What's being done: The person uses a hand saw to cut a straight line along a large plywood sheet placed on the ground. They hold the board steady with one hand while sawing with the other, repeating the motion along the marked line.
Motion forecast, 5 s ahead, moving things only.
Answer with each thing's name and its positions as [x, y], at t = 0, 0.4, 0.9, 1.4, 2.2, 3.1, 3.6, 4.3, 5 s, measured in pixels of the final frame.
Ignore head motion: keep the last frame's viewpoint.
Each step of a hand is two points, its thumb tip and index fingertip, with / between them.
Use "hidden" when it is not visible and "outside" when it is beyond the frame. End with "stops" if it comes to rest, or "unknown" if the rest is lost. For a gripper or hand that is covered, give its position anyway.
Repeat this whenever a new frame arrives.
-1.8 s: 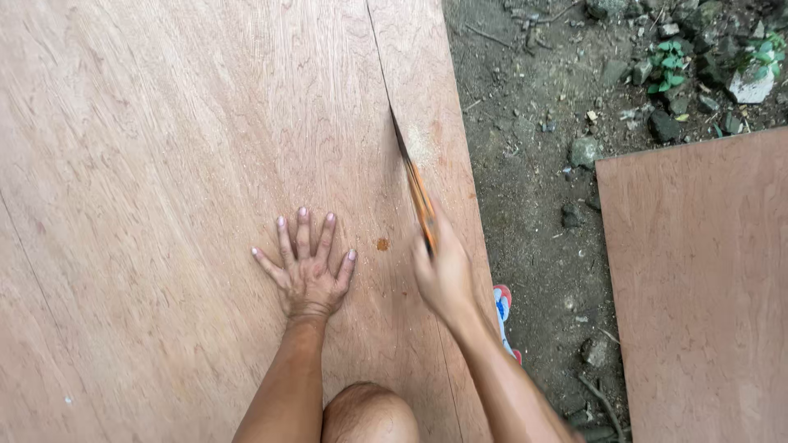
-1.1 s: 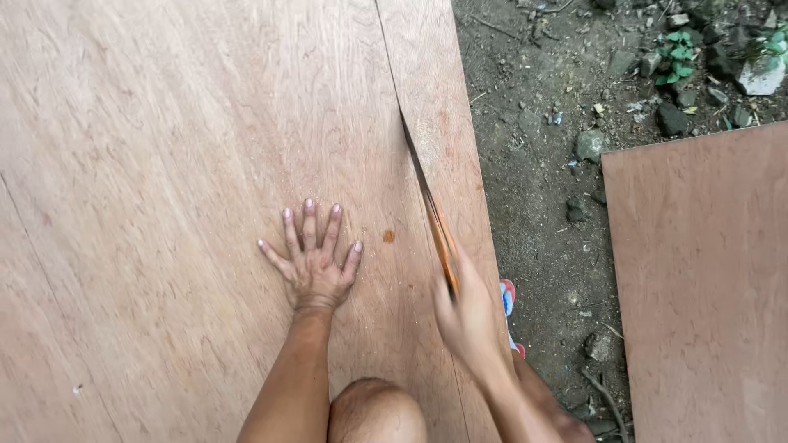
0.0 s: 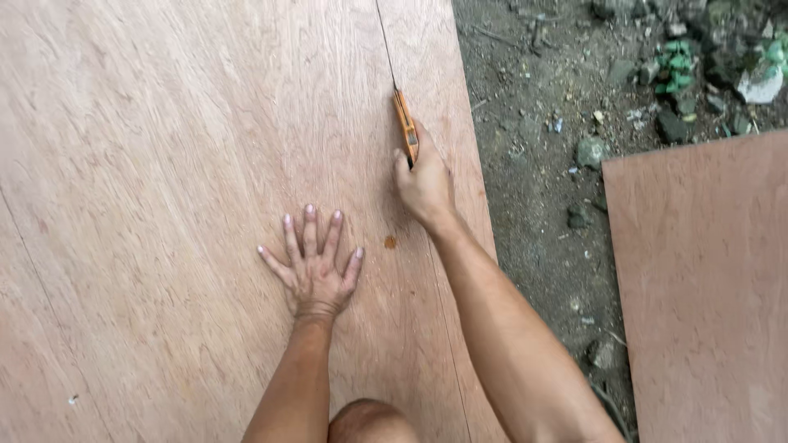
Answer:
hand saw with orange and black handle: [401, 106] [409, 134] [404, 130] [449, 239] [415, 169] [403, 107] [414, 157] [402, 115] [420, 159]
right hand: [398, 152]/[416, 118] [414, 182]/[428, 150] [411, 163]/[418, 144] [454, 281]/[466, 246] [420, 213]/[435, 178] [410, 168]/[425, 133] [426, 224]/[441, 189] [413, 181]/[427, 150] [423, 220]/[440, 183]

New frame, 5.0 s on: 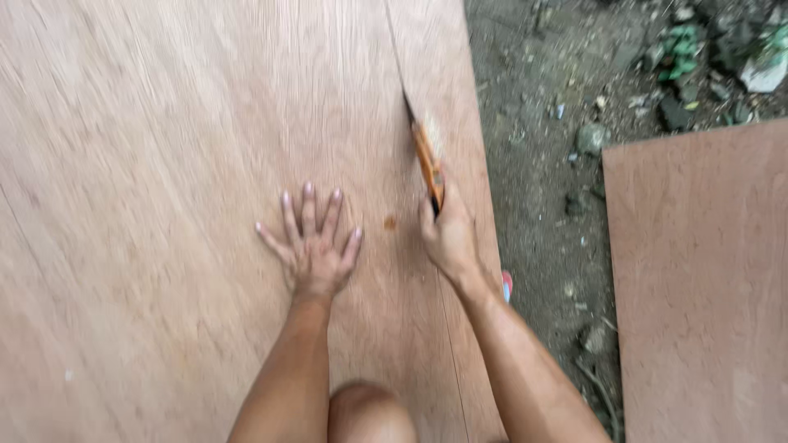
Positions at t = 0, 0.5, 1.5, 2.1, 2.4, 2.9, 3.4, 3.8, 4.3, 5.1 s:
hand saw with orange and black handle: [420, 139] [415, 136] [480, 327] [462, 254] [410, 124] [453, 234] [466, 275] [412, 117] stops
right hand: [423, 201]/[440, 164] [421, 193]/[438, 166] [490, 355]/[507, 325] [476, 327]/[492, 292] [419, 184]/[436, 155] [458, 289]/[478, 257] [470, 331]/[492, 288] [412, 169]/[431, 137] [420, 195]/[445, 158] [431, 161]/[440, 140]

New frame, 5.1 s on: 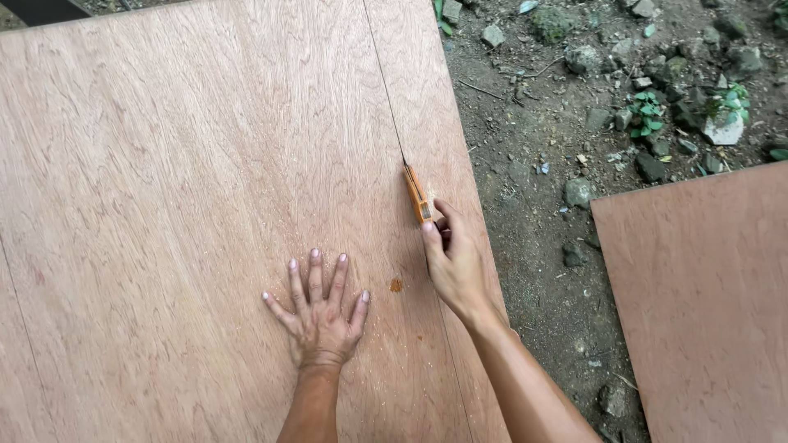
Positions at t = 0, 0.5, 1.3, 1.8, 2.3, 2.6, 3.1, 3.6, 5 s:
hand saw with orange and black handle: [412, 182] [411, 181] [430, 234] [423, 228] [423, 228] [423, 228] [423, 228] [423, 228] [478, 319]
left hand: [366, 296]/[342, 256] [368, 289]/[346, 250] [349, 286]/[324, 246] [348, 290]/[322, 247] [361, 290]/[336, 248] [364, 291]/[342, 250] [348, 294]/[324, 252] [347, 287]/[321, 247] [359, 286]/[336, 246]
right hand: [431, 223]/[438, 203] [425, 209]/[432, 199] [407, 227]/[419, 220] [451, 266]/[451, 239] [465, 281]/[464, 246] [470, 284]/[468, 248] [464, 288]/[459, 255] outside [497, 398]/[509, 350]

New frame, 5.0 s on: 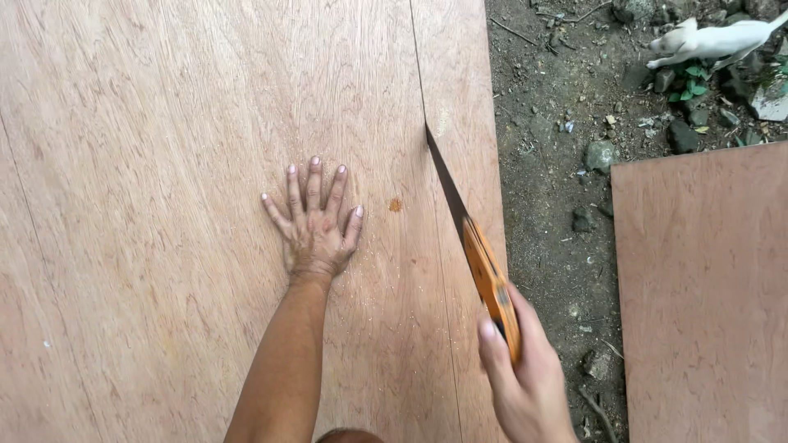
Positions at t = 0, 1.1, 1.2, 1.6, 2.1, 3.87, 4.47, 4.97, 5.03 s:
hand saw with orange and black handle: [473, 240] [445, 178] [423, 103] [478, 291] [441, 167] [452, 195] [460, 221] [433, 115] [437, 137]
right hand: [481, 315]/[501, 278] [449, 226]/[470, 196] [427, 152]/[440, 133] [480, 337]/[502, 301] [455, 239]/[468, 215] [460, 239]/[472, 209] [465, 272]/[479, 245] [437, 153]/[444, 134] [447, 193]/[456, 178]

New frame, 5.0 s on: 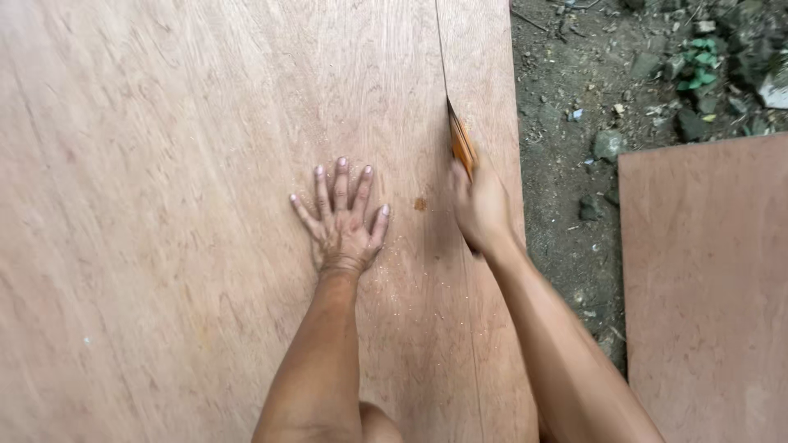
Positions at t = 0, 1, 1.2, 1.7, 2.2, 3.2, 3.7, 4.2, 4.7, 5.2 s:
hand saw with orange and black handle: [458, 133] [462, 144] [497, 212] [454, 123] [478, 180] [462, 163] [511, 267] [496, 250] [469, 180] [468, 190]
right hand: [467, 188]/[475, 172] [465, 172]/[470, 152] [507, 257]/[510, 234] [455, 147]/[462, 134] [484, 216]/[490, 189] [468, 193]/[473, 188] [502, 286]/[513, 252] [494, 284]/[504, 262] [465, 206]/[483, 174] [471, 219]/[485, 191]

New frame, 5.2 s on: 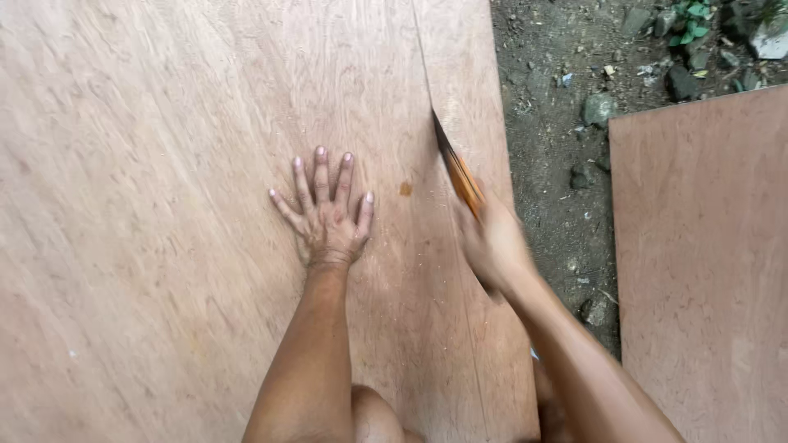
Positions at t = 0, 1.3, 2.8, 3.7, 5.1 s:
hand saw with orange and black handle: [456, 172] [461, 184] [448, 143] [441, 117] [443, 127]
right hand: [461, 202]/[474, 171] [460, 214]/[469, 194] [453, 179]/[458, 158] [450, 159]/[451, 152] [454, 178]/[459, 168]

